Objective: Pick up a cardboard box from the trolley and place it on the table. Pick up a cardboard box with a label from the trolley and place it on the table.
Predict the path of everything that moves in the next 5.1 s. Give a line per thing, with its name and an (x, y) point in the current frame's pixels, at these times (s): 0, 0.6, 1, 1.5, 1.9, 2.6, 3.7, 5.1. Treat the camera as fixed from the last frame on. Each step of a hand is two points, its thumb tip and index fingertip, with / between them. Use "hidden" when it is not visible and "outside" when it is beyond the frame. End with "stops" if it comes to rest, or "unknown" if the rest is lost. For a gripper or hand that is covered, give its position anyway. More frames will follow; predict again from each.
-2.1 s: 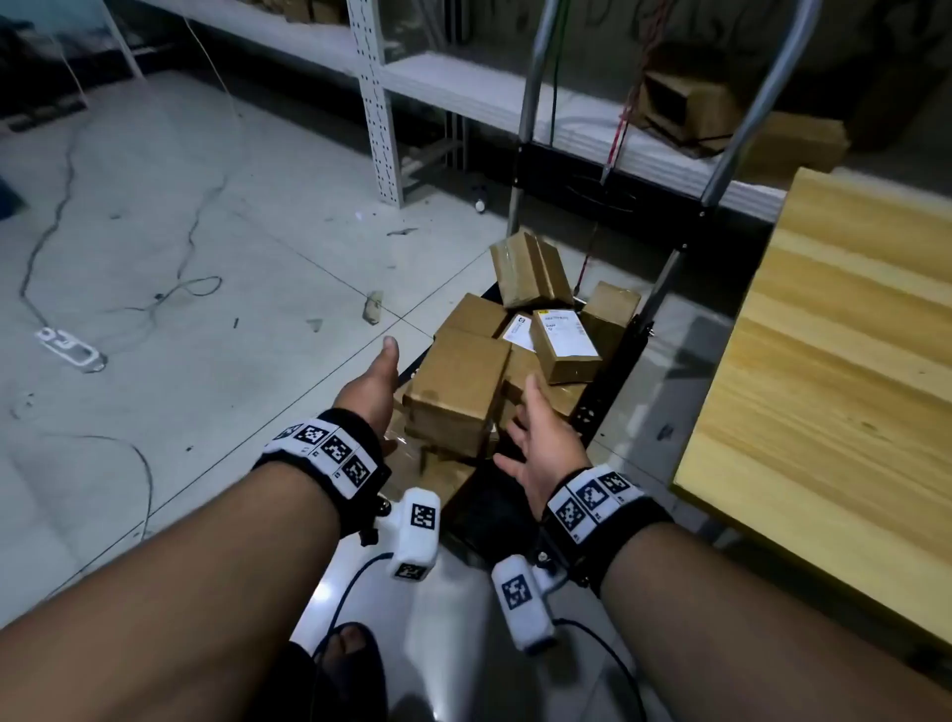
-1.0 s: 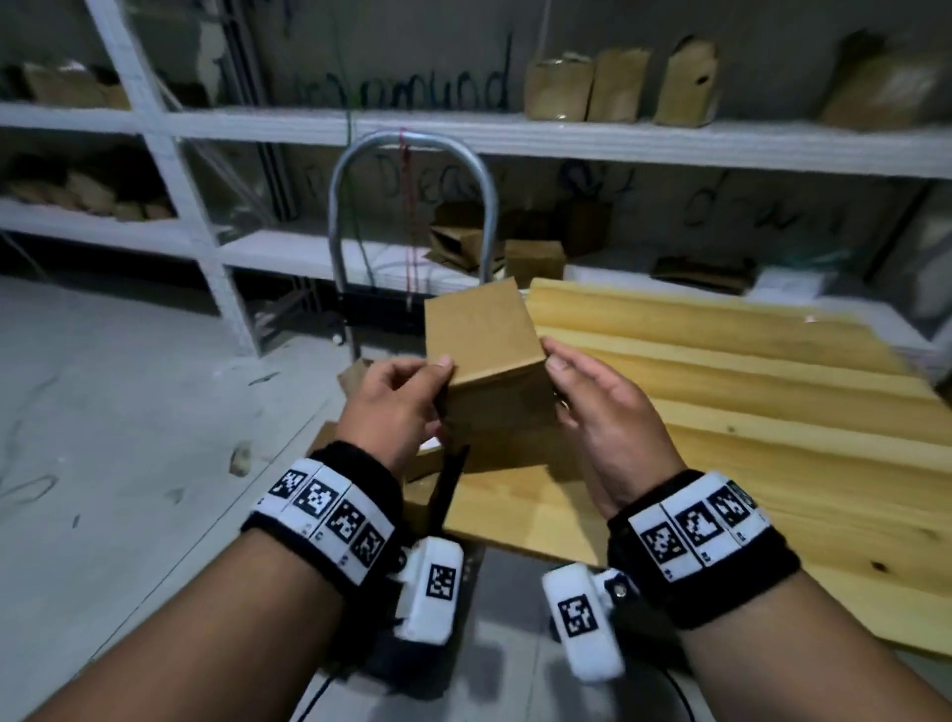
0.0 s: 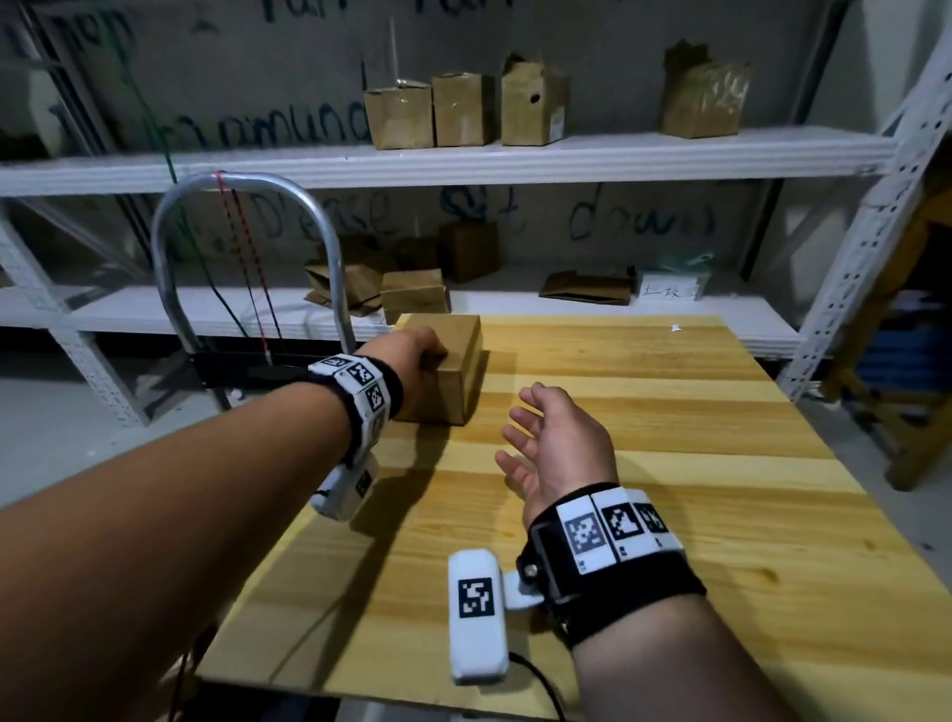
plain brown cardboard box: (443, 366) (434, 366) (434, 366) (434, 366) (434, 366) (434, 366) (434, 366) (430, 385)
small cardboard box with barcode label: hidden hidden (149, 654) (149, 654) (149, 654) (116, 656) (369, 477) (499, 410)
left hand: (429, 373)/(442, 352) (219, 417)/(233, 407) outside outside outside/(63, 689) (26, 671)/(40, 693) (288, 511)/(276, 503) (404, 410)/(422, 379)
right hand: (530, 390)/(517, 393) (386, 418)/(360, 433) (76, 598)/(40, 648) (124, 614)/(105, 653) (152, 598)/(188, 619) (133, 587)/(122, 631) (415, 462)/(374, 496) (483, 410)/(491, 405)

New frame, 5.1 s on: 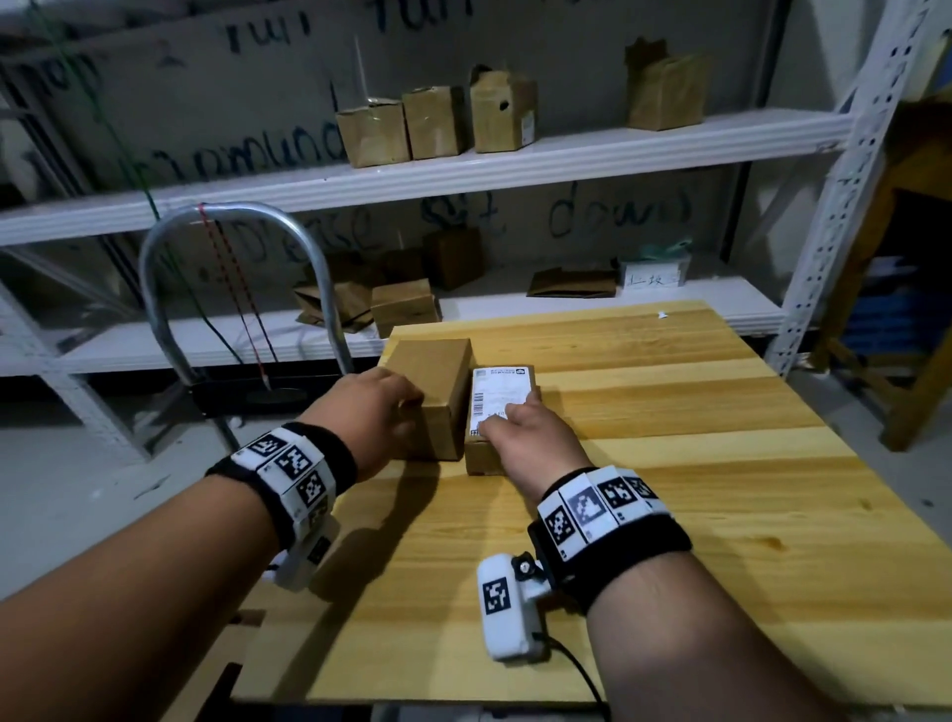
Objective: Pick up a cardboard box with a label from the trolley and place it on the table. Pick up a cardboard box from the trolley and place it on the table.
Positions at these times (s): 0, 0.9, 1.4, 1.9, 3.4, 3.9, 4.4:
plain brown cardboard box: (430, 393) (404, 401) stops
left hand: (408, 420)/(423, 388) (268, 440)/(250, 415) outside outside outside outside outside
right hand: (485, 412)/(492, 407) (333, 411)/(329, 400) (17, 659)/(37, 673) (171, 659)/(192, 684) (217, 651)/(218, 716) (209, 653)/(230, 705) (48, 618)/(103, 635)

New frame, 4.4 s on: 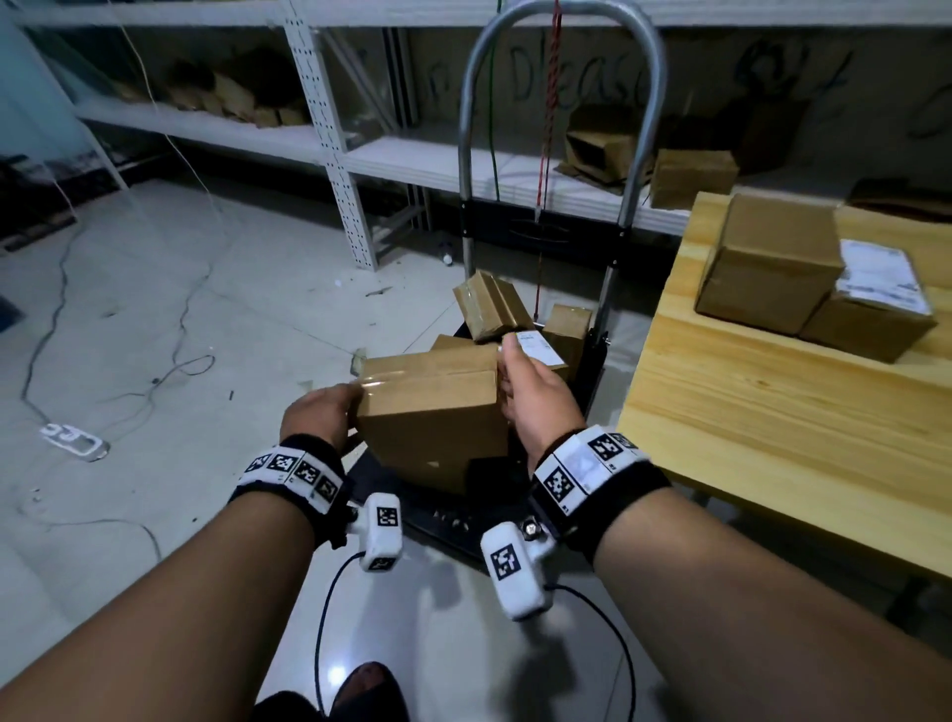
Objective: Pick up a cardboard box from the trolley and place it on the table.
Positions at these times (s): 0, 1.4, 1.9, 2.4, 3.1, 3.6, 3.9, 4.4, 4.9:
large taped cardboard box: (433, 417) outside outside outside outside stops
left hand: (360, 386)/(360, 393) outside outside (858, 181)/(809, 234) (768, 173)/(720, 230) (442, 295)/(481, 333) (372, 340)/(413, 375) (372, 384)/(377, 435) (380, 395)/(398, 437)
right hand: (504, 323)/(481, 364) outside outside outside outside (696, 291)/(674, 302) (502, 350)/(487, 367) (467, 417)/(460, 438) (464, 402)/(457, 428)

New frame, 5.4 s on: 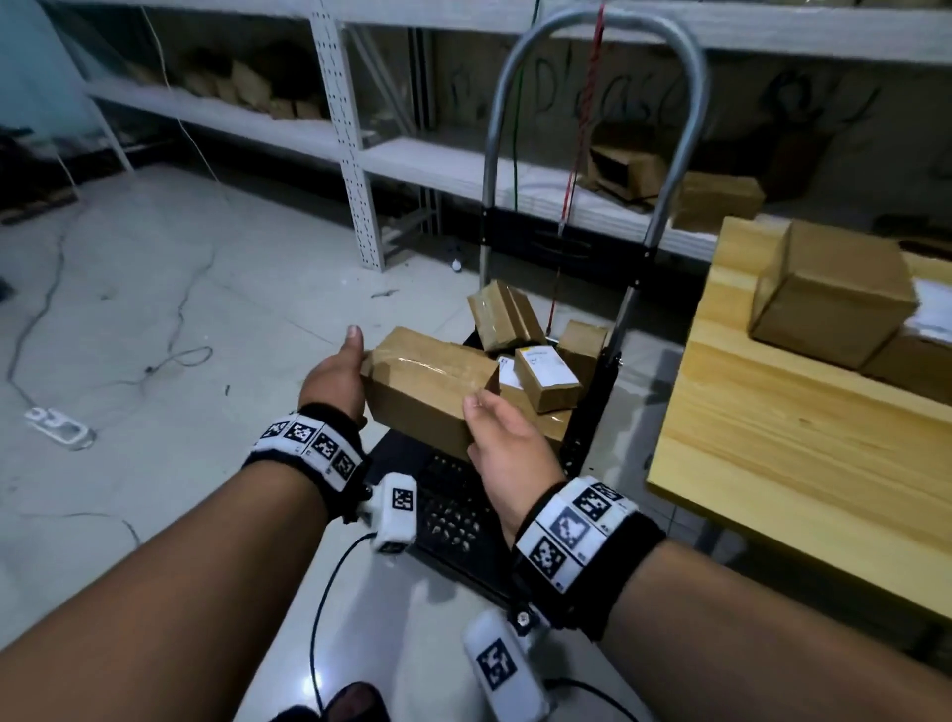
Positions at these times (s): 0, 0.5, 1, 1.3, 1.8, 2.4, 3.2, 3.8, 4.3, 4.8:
medium taped cardboard box: (430, 390) (683, 349) (820, 388) (846, 391) outside outside outside outside stops
left hand: (351, 316)/(380, 356) (570, 285)/(600, 311) (729, 324)/(725, 328) (769, 352)/(750, 351) outside/(902, 266) outside outside outside (550, 254)/(563, 292) (424, 337)/(438, 367)
right hand: (466, 384)/(468, 380) (811, 344)/(797, 311) (932, 380)/(950, 339) (915, 431)/outside outside outside outside outside (752, 285)/(738, 291) (502, 369)/(495, 376)

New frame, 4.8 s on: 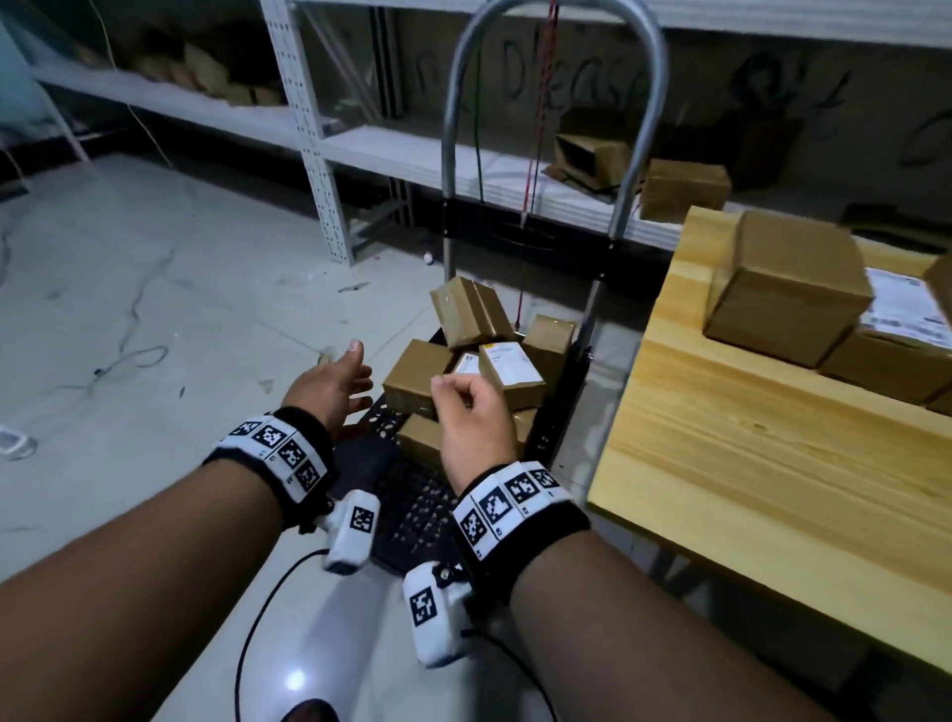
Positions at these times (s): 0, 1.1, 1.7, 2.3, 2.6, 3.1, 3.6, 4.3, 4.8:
slim cardboard box with yellow-marked label: (421, 439) (434, 447) (392, 417) (570, 348) (650, 377) (805, 214) (884, 259) (877, 281) (887, 275)
left hand: (359, 342)/(378, 373) (394, 388)/(404, 426) (351, 357)/(351, 381) (497, 330)/(503, 333) (600, 336)/(589, 320) (896, 218)/(830, 131) (920, 317)/outside outside (720, 193)/(717, 217)
right hand: (440, 377)/(434, 384) (480, 419)/(476, 445) (435, 417)/(431, 417) (741, 327)/(728, 303) (852, 356)/(828, 338) outside outside outside outside

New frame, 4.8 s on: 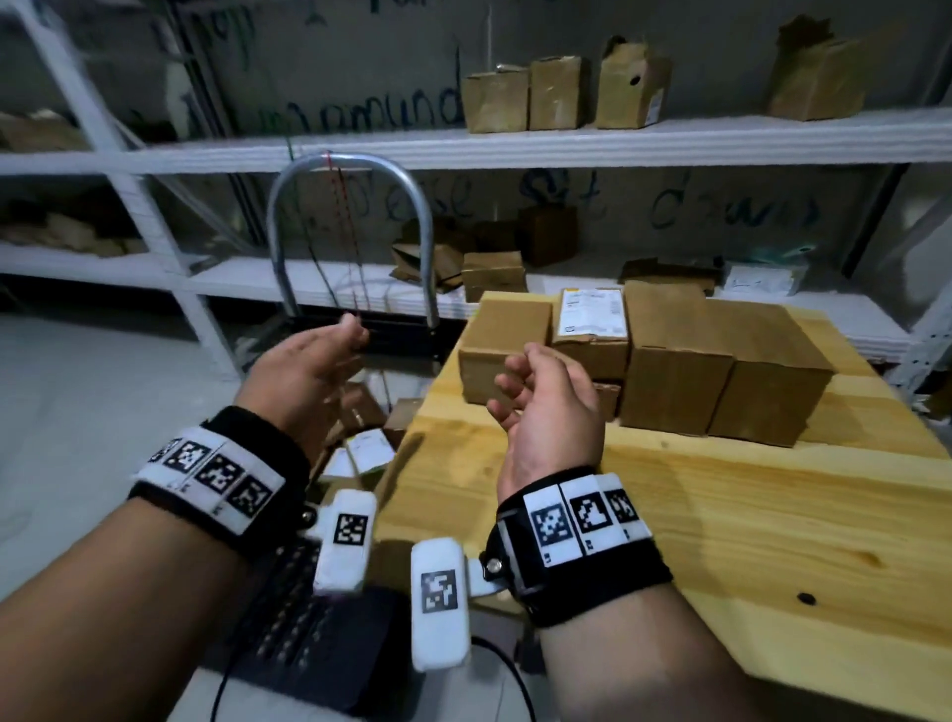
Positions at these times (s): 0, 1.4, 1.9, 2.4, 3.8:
rectangular brown cardboard box: (360, 511) (360, 511) (360, 511) (358, 511) (247, 527)
left hand: (356, 320)/(370, 332) (150, 504)/(199, 529) (273, 469)/(298, 498) (306, 479)/(318, 497) (188, 487)/(180, 492)
right hand: (530, 351)/(519, 348) (304, 512)/(293, 524) (384, 498)/(382, 504) (374, 492)/(385, 504) (244, 539)/(265, 537)

